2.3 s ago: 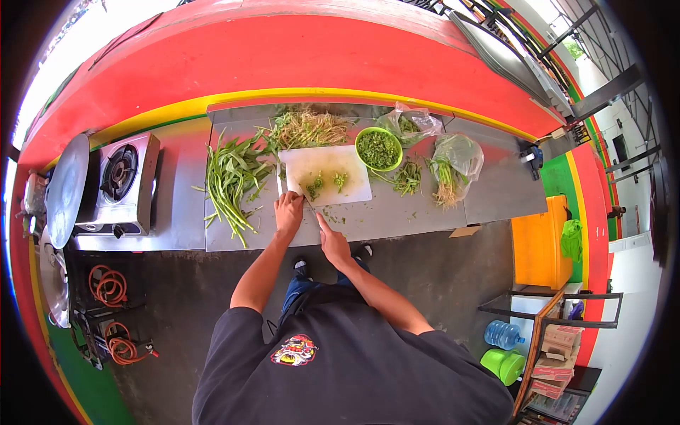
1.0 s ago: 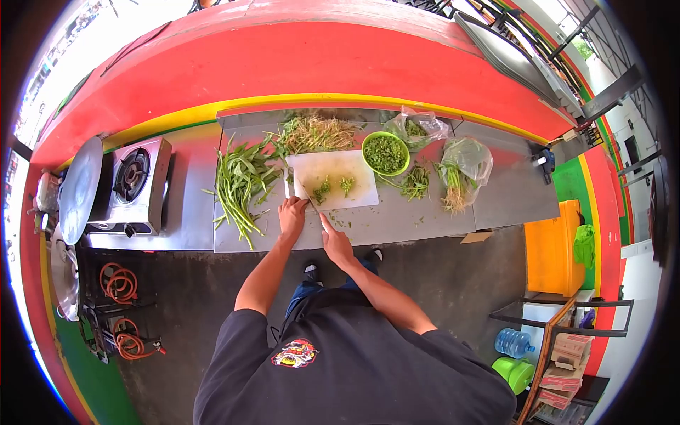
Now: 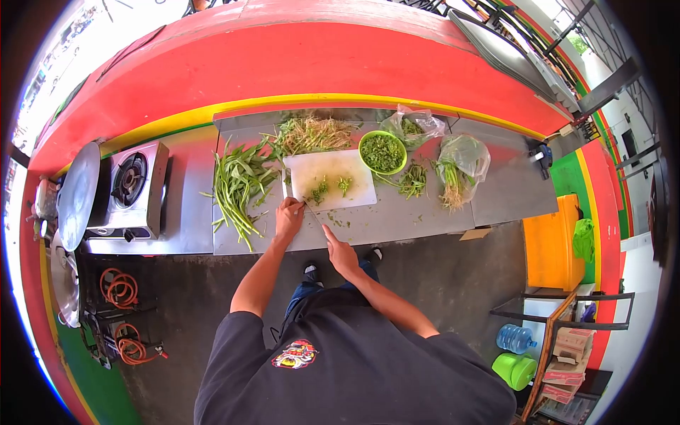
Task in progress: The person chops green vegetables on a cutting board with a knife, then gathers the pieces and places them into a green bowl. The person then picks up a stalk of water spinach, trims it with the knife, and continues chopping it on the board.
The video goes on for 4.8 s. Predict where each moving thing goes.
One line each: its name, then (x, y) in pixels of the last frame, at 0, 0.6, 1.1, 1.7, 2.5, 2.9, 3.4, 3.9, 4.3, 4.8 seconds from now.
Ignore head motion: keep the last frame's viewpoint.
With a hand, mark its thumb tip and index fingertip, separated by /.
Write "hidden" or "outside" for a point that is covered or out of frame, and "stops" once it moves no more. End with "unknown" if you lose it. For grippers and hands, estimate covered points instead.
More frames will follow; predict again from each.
left hand: (302, 205)/(304, 201) (301, 205)/(302, 201) (300, 206)/(301, 201) (299, 205)/(299, 202) (296, 206)/(297, 201) (295, 204)/(291, 196) (294, 205)/(291, 200) (295, 204)/(291, 199) (301, 206)/(297, 197) (302, 208)/(300, 199)

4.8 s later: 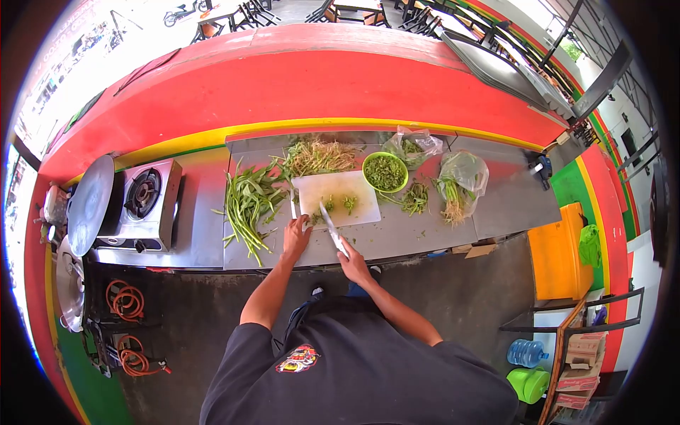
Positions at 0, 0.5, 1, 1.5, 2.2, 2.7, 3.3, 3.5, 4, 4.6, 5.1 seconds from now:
kitchen knife with white handle: (331, 228) (356, 223) (353, 215) (361, 214) (364, 210) (366, 213) (366, 186) (354, 202) (375, 214) (369, 226) (370, 215)
bunch of green vegetable pieces: (317, 215) (325, 213) (334, 209) (340, 206) (338, 210) stops
left hand: (310, 225)/(308, 216) (319, 216)/(319, 205) (326, 202)/(328, 189) (335, 200)/(337, 188) (344, 178)/(345, 171) (350, 180)/(350, 173) (326, 180)/(325, 181) (328, 178)/(327, 174) (340, 198)/(342, 184) (338, 213)/(338, 188) (343, 209)/(334, 183)
right hand: (338, 252)/(341, 234) (358, 241)/(361, 222) (359, 233)/(359, 215) (367, 231)/(366, 215) (376, 230)/(373, 214) (382, 231)/(379, 218) (378, 202)/(376, 190) (371, 218)/(368, 206) (376, 227)/(381, 220) (367, 235)/(373, 228) (372, 225)/(376, 221)

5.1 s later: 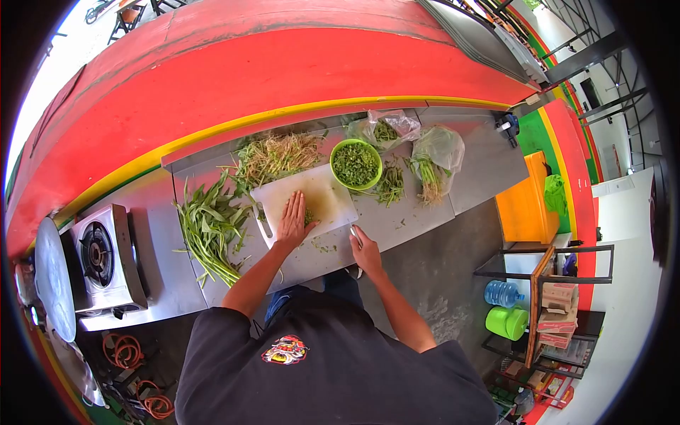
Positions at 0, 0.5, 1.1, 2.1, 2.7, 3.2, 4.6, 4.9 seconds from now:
kitchen knife with white handle: (350, 222) (338, 231) (345, 234) (321, 243) (323, 245) (376, 193) (387, 183) (364, 209)
bunch of green vegetable pieces: (306, 218) (309, 216) (313, 211) (304, 216) (310, 212) (364, 163) hidden hidden
left hand: (317, 219)/(301, 191) (320, 218)/(304, 187) (316, 215)/(313, 199) (297, 196)/(296, 187) (295, 195)/(303, 182) (360, 138)/(364, 131) (340, 187)/(318, 174) (322, 233)/(288, 221)
right hand: (354, 234)/(357, 226) (350, 246)/(351, 235) (357, 245)/(358, 235) (327, 258)/(330, 249) (333, 258)/(332, 262) (385, 209)/(379, 212) (401, 202)/(396, 193) (378, 226)/(374, 217)

